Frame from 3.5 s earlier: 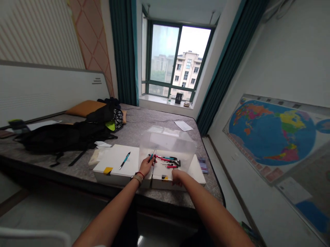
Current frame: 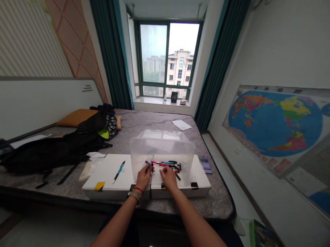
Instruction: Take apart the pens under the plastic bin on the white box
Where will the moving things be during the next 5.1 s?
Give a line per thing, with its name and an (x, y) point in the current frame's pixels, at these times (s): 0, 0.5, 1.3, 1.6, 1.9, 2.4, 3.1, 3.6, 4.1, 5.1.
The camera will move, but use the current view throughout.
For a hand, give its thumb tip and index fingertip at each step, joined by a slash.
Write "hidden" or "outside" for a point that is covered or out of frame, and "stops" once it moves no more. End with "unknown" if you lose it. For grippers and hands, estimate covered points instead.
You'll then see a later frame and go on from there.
right hand: (162, 171)/(162, 173) (161, 172)/(161, 172) (162, 171)/(162, 172) (163, 171)/(162, 172) (162, 172)/(161, 172) (157, 165)/(157, 163) (156, 165)/(155, 164) (159, 162)/(158, 162) (158, 161)/(158, 161) (154, 162)/(154, 161)

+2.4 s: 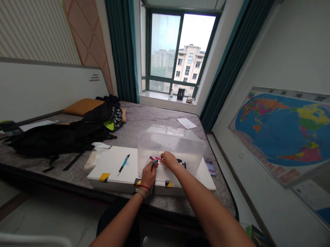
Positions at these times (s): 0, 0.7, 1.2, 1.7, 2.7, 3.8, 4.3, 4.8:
right hand: (162, 161)/(162, 159) (161, 161)/(160, 159) (165, 158)/(164, 158) (164, 157)/(164, 157) (160, 159)/(161, 157) (164, 163)/(160, 161) (154, 155)/(154, 157) (164, 146)/(165, 145)

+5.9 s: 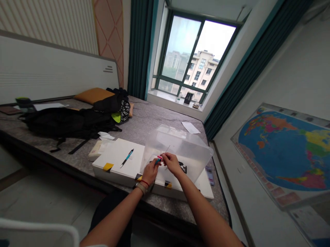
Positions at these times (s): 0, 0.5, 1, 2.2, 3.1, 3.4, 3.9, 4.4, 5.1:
thin pen refill: (166, 152) hidden hidden hidden (176, 149) hidden hidden hidden hidden
right hand: (163, 155)/(160, 158) (162, 158)/(161, 155) (164, 155)/(163, 156) (163, 155)/(164, 157) (177, 150)/(176, 151) (168, 170)/(167, 169) (167, 167)/(163, 166) (164, 157)/(164, 158) (163, 159)/(163, 159)

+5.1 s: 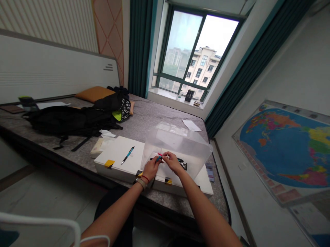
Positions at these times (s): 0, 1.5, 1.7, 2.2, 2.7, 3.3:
right hand: (163, 156)/(164, 156) (166, 148)/(163, 151) (163, 149)/(160, 152) (166, 151)/(160, 155) (168, 152)/(163, 155) (164, 159)/(163, 158)

